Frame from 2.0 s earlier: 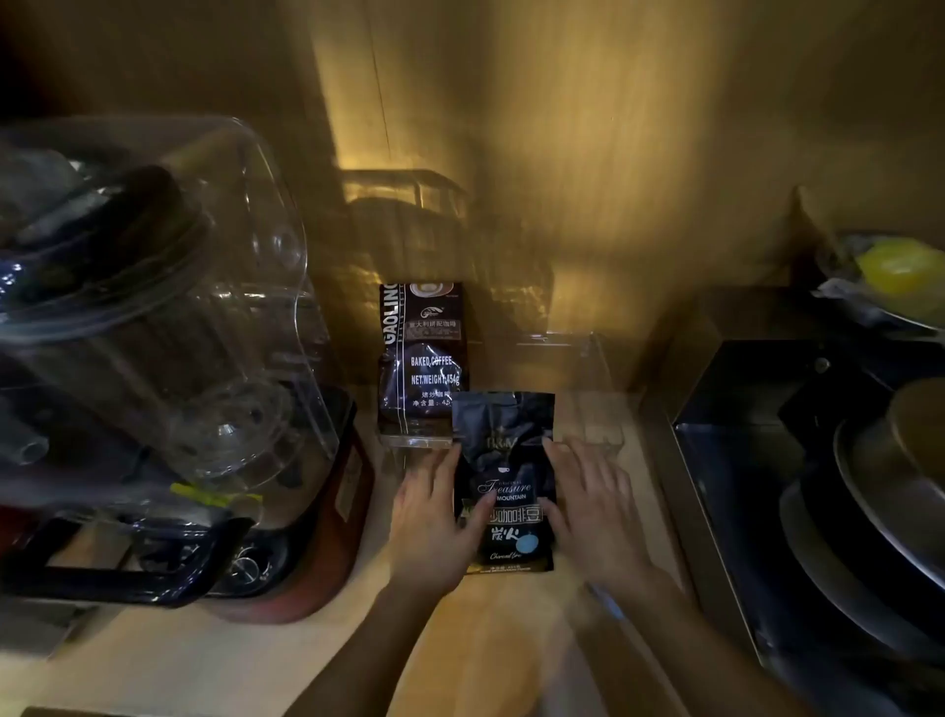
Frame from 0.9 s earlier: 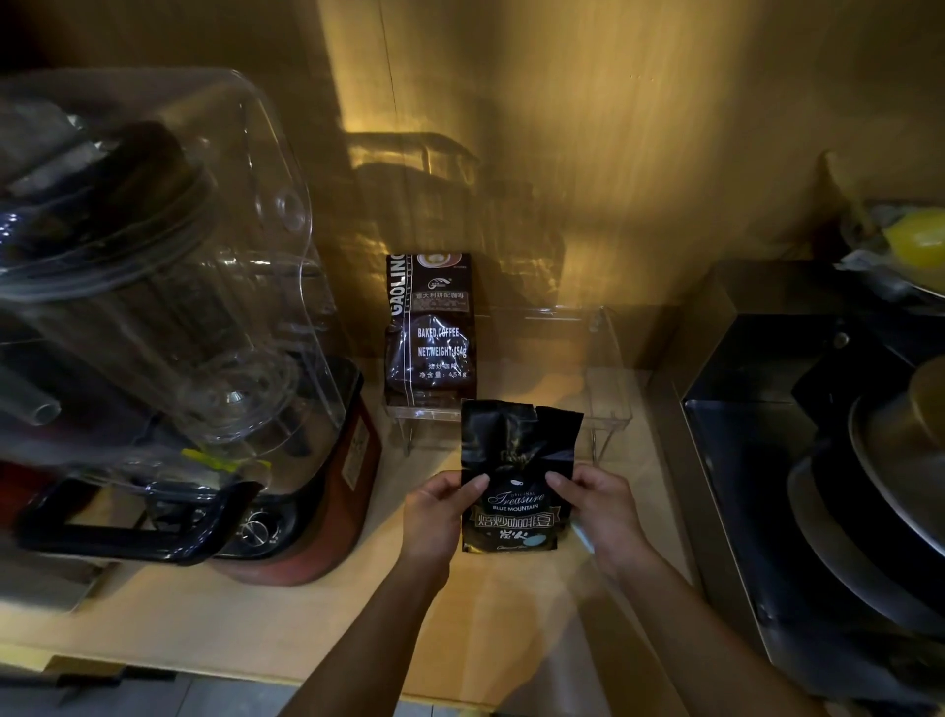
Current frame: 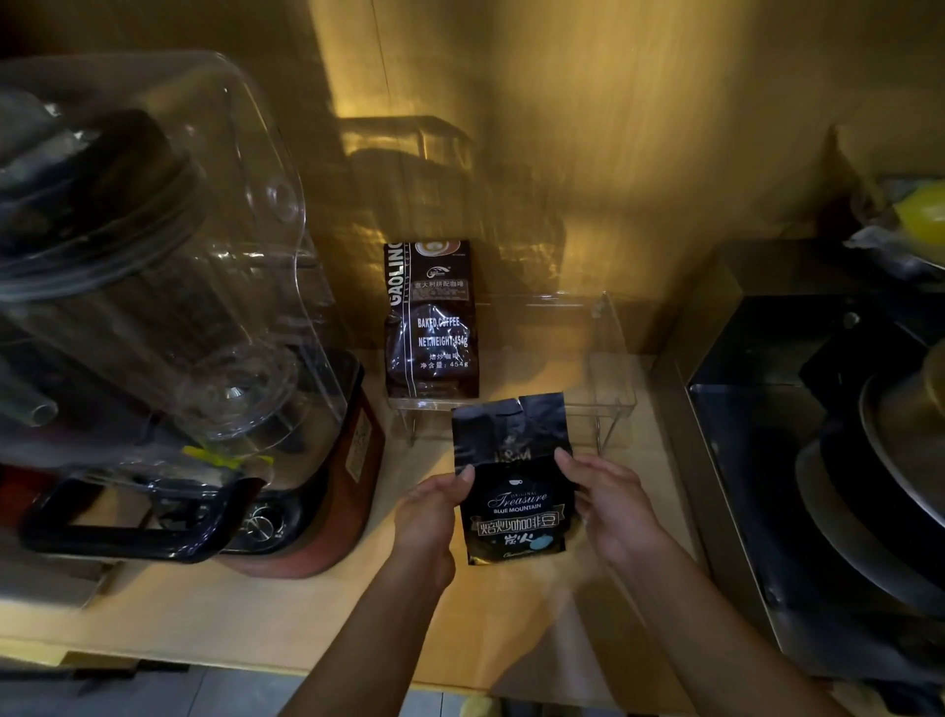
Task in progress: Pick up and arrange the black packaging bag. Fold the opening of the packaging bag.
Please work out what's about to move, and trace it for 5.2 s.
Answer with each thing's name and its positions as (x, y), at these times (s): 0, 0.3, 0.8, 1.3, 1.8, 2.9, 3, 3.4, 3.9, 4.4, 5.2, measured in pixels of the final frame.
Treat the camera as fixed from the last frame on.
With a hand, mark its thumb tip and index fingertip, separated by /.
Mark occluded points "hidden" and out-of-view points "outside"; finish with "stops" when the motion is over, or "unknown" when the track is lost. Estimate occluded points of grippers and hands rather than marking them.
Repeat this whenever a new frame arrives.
black coffee packaging bag: (512, 480) (506, 470) (511, 473) (508, 467) (502, 519) (516, 501) (517, 493) (515, 492) (512, 491) (511, 472) (517, 498)
left hand: (474, 469)/(470, 477) (464, 456)/(485, 451) (469, 476)/(453, 464) (475, 442)/(474, 440) (453, 566)/(463, 571) (474, 506)/(483, 509) (459, 529)/(466, 496) (495, 519)/(483, 536) (481, 524)/(488, 507) (479, 486)/(481, 490) (493, 463)/(503, 483)
right hand: (552, 456)/(554, 456) (545, 452)/(548, 450) (554, 460)/(555, 450) (556, 444)/(564, 439) (554, 572)/(549, 579) (565, 554)/(549, 535) (561, 547)/(551, 532) (552, 512)/(564, 535) (564, 513)/(555, 503) (546, 508)/(542, 503) (522, 465)/(517, 476)

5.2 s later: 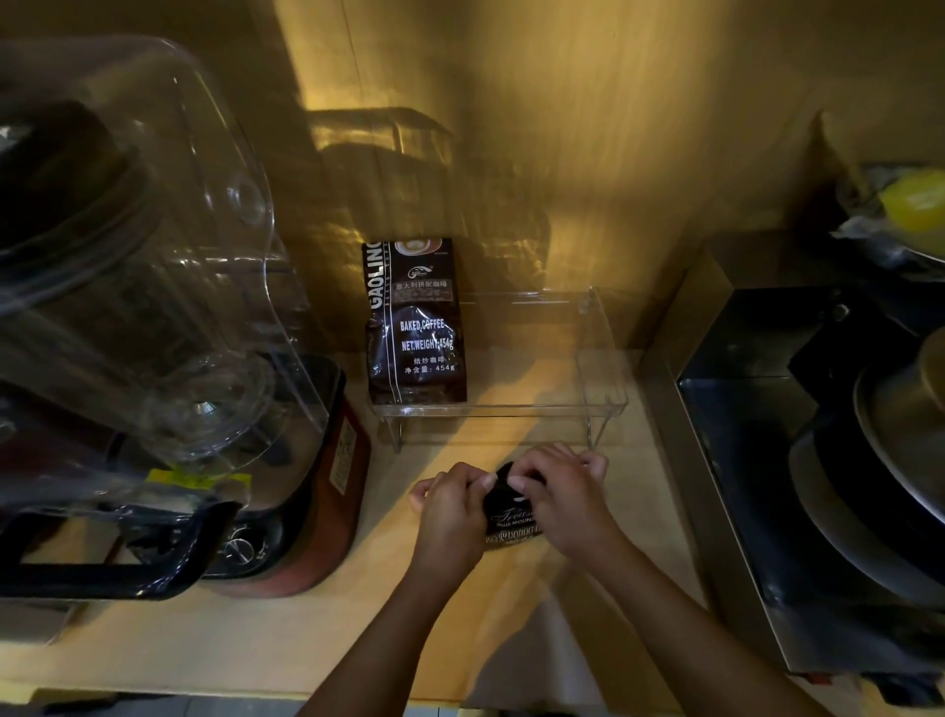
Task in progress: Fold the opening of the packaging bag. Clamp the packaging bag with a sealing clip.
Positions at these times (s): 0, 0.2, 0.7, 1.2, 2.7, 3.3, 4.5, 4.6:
light blue sealing clip: (554, 508) (554, 508) (554, 508) (554, 508) (551, 462) (545, 463) (540, 417) (533, 415)
left hand: (484, 470)/(495, 491) (475, 469)/(486, 488) (488, 480)/(482, 488) (504, 462)/(499, 464) (520, 426)/(522, 461) (511, 418)/(523, 459) (509, 450)/(527, 443) (509, 445)/(523, 442)
right hand: (513, 471)/(509, 483) (525, 470)/(525, 479) (543, 477)/(548, 481) (538, 450)/(556, 468) (542, 495)/(546, 476) (551, 507)/(555, 493) (548, 465)/(549, 434) (535, 466)/(536, 436)

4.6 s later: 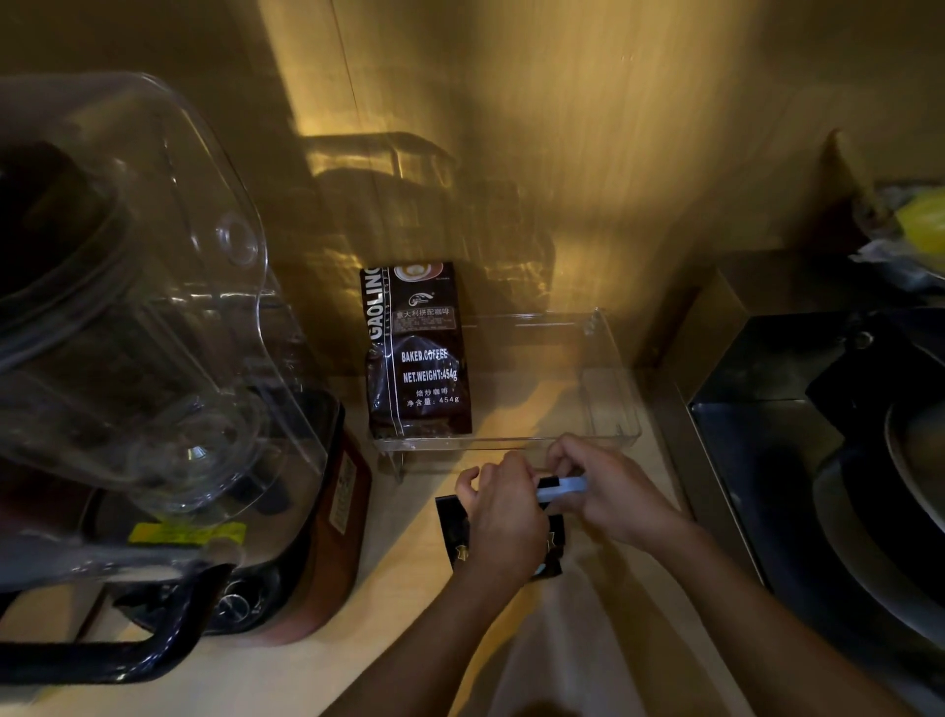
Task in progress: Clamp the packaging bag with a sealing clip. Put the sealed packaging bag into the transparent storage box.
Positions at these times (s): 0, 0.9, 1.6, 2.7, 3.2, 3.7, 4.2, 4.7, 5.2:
black coffee packaging bag: (534, 540) (538, 537) (541, 536) (510, 539) (509, 545) (510, 546) (510, 548) (512, 534) (540, 507)
light blue sealing clip: (558, 489) (553, 486) (499, 489) (513, 499) (505, 508) (504, 511) (503, 516) (505, 484) (529, 436)
left hand: (518, 482)/(533, 479) (520, 482)/(536, 479) (533, 478)/(534, 482) (496, 504)/(484, 486) (494, 508)/(483, 496) (474, 516)/(465, 499) (471, 521)/(467, 508) (471, 535)/(461, 523) (481, 482)/(474, 504)
right hand: (546, 504)/(547, 474) (548, 496)/(555, 486) (543, 494)/(540, 480) (548, 502)/(549, 490) (516, 503)/(520, 489) (532, 508)/(533, 495) (530, 509)/(529, 489) (558, 526)/(571, 513) (602, 472)/(605, 488)

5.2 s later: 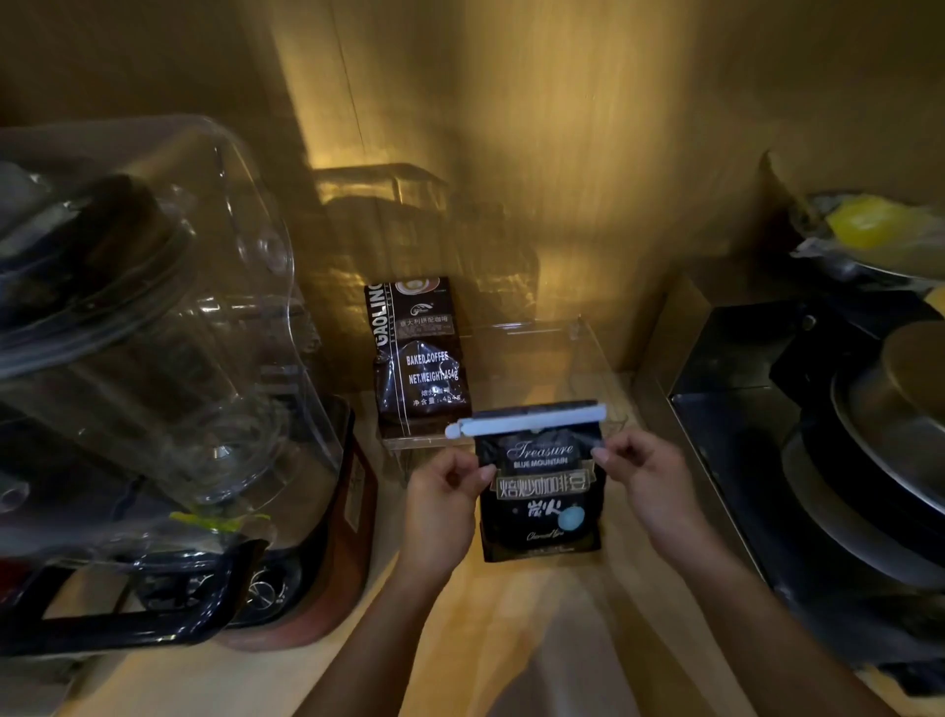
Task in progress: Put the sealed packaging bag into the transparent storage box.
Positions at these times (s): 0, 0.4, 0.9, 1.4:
black coffee packaging bag: (540, 483) (544, 327) (540, 354) (534, 308)
light blue sealing clip: (527, 420) (533, 262) (530, 303) (525, 265)
left hand: (486, 465)/(482, 483) (491, 306)/(489, 317) (532, 368)/(495, 343) (525, 317)/(487, 300)
right hand: (594, 449)/(598, 463) (601, 298)/(610, 308) (558, 385)/(582, 352) (553, 349)/(571, 311)

